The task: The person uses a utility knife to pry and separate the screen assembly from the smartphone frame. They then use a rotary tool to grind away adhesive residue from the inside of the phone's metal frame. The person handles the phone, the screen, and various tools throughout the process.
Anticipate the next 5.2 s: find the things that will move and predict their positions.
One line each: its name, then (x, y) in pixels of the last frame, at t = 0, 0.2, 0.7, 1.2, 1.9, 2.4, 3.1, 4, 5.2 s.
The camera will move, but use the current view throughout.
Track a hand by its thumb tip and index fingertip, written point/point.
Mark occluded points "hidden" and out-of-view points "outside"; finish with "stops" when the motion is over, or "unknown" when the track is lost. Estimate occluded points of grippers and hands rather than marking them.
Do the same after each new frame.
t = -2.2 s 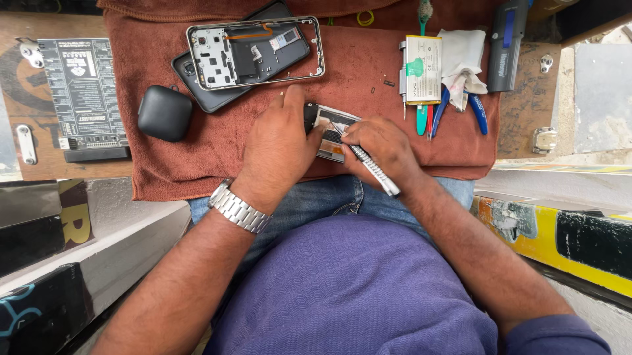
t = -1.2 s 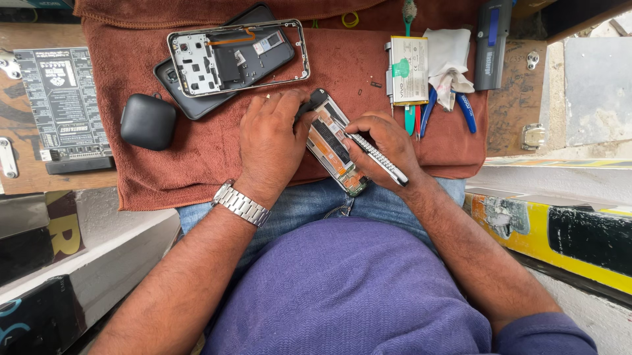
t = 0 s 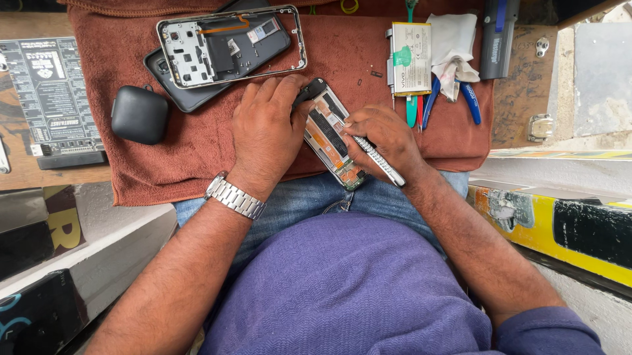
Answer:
silver utility knife: (375, 158) (378, 149) (381, 154) (381, 166) (383, 177) (387, 177) (395, 184) (400, 189) (358, 147)
right hand: (346, 139)/(349, 131) (350, 137)/(354, 127) (352, 140)/(357, 133) (351, 146)/(359, 142) (355, 154)/(363, 151) (359, 157)/(365, 154) (370, 166)/(372, 161) (374, 169)/(376, 166) (328, 134)/(331, 121)

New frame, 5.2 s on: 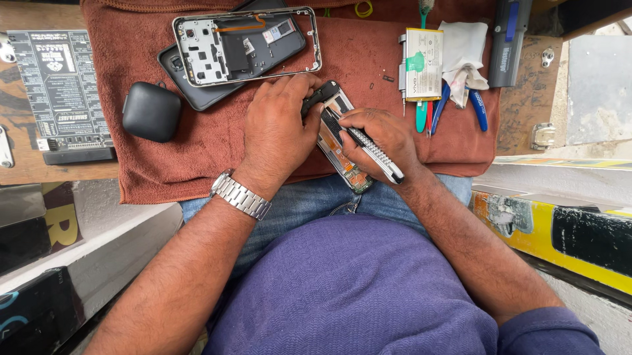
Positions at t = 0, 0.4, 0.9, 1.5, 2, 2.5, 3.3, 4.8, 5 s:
silver utility knife: (370, 150) (370, 155) (370, 156) (376, 153) (386, 133) (391, 124) (377, 162) (394, 194) (398, 200)
right hand: (340, 136)/(344, 123) (342, 137)/(346, 127) (343, 138)/(347, 130) (351, 142)/(349, 131) (357, 138)/(348, 128) (359, 130)/(356, 122) (351, 145)/(355, 137) (371, 176)/(370, 170) (374, 181)/(373, 175)

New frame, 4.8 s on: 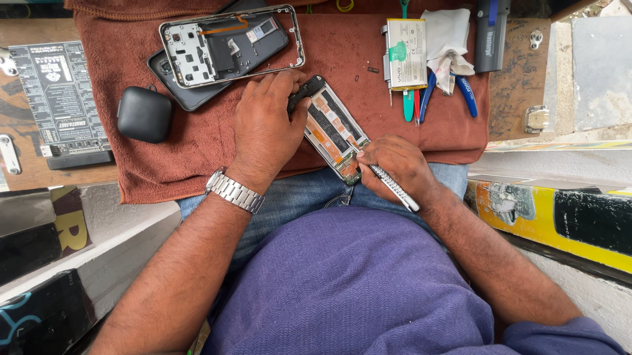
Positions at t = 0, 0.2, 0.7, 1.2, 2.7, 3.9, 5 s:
silver utility knife: (388, 181) (392, 187) (406, 182) (393, 173) (405, 172) (372, 133) (374, 136)
left hand: (307, 103)/(302, 77) (307, 103)/(301, 76) (305, 95)/(304, 91) (343, 144)/(352, 122) (315, 79)/(315, 79) (314, 125)/(314, 108) (318, 112)/(317, 103)
right hand: (364, 166)/(362, 159) (367, 170)/(365, 164) (377, 166)/(379, 154) (367, 161)/(367, 148) (376, 161)/(380, 150) (341, 128)/(351, 118) (346, 131)/(357, 119)

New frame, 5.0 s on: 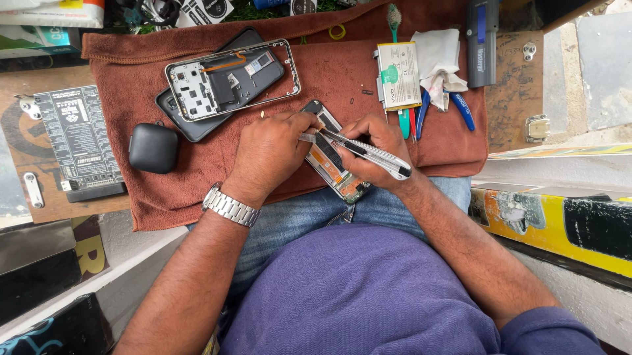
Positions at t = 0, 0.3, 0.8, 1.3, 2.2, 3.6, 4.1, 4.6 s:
silver utility knife: (368, 153) (363, 166) (358, 173) (378, 131) (361, 112) stops
clear plastic adhesive strip: (307, 138) (307, 137) (306, 125) (263, 109) (316, 156) hidden hidden hidden
left hand: (313, 134)/(312, 125) (305, 134)/(311, 125) (303, 126)/(304, 117) (268, 107)/(270, 114) (302, 114)/(347, 116) (351, 171)/(362, 158) (348, 165)/(361, 156) (365, 176)/(358, 158)
right hand: (341, 150)/(351, 138) (339, 159)/(338, 149) (336, 163)/(338, 154) (371, 116)/(362, 108) (338, 145)/(345, 142) (436, 218)/(438, 220) (461, 190)/(464, 187) (440, 200)/(443, 200)

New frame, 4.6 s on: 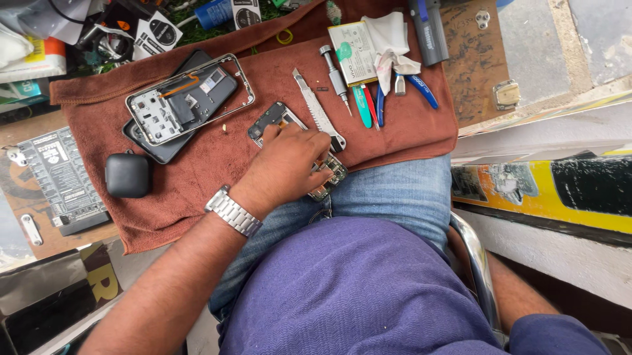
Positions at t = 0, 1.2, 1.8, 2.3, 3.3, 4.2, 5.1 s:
opened smartphone with screen: (297, 150) (298, 159) (299, 158) (296, 161) (295, 158) (288, 164) (287, 162)
silver utility knife: (319, 111) (319, 111) (319, 111) (315, 115) (362, 143) (354, 142) (383, 130)
left hand: (329, 176)/(319, 160) (279, 112)/(261, 108) (265, 143)/(257, 122) (288, 198)/(300, 157) (279, 150)/(283, 102) (283, 147)/(297, 125) (284, 150)/(293, 112)
right hand: (429, 187)/(433, 186) (313, 208)/(319, 164) (321, 192)/(320, 167) (308, 123)/(321, 88) (343, 136)/(330, 129) (328, 147)/(321, 133) (359, 128)/(353, 119)

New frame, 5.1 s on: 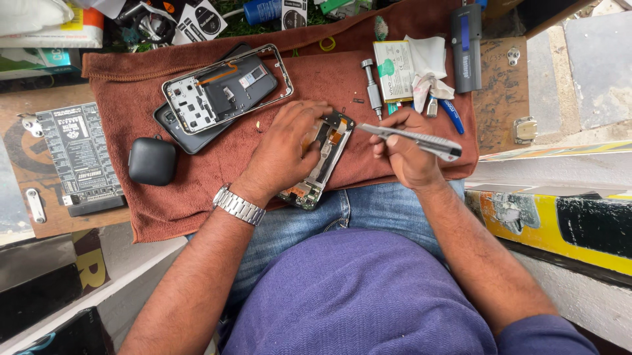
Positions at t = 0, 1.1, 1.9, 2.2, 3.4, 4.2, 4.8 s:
opened smartphone with screen: (316, 160) (315, 155) (312, 158) (329, 126) (420, 207) (435, 222) (416, 218)
silver utility knife: (413, 140) (425, 122) (420, 123) (442, 126) outside outside outside
left hand: (313, 148)/(329, 111) (380, 223)/(391, 206) (287, 133)/(330, 116) (252, 63)/(358, 56) (358, 131)/(479, 155) (390, 153)/(488, 182) (369, 125)/(476, 179)
right hand: (389, 135)/(384, 126) (429, 125)/(416, 114) (424, 109)/(400, 111) (444, 106)/(416, 105) (556, 205)/(587, 191) (560, 220)/(588, 210) (553, 196)/(562, 184)

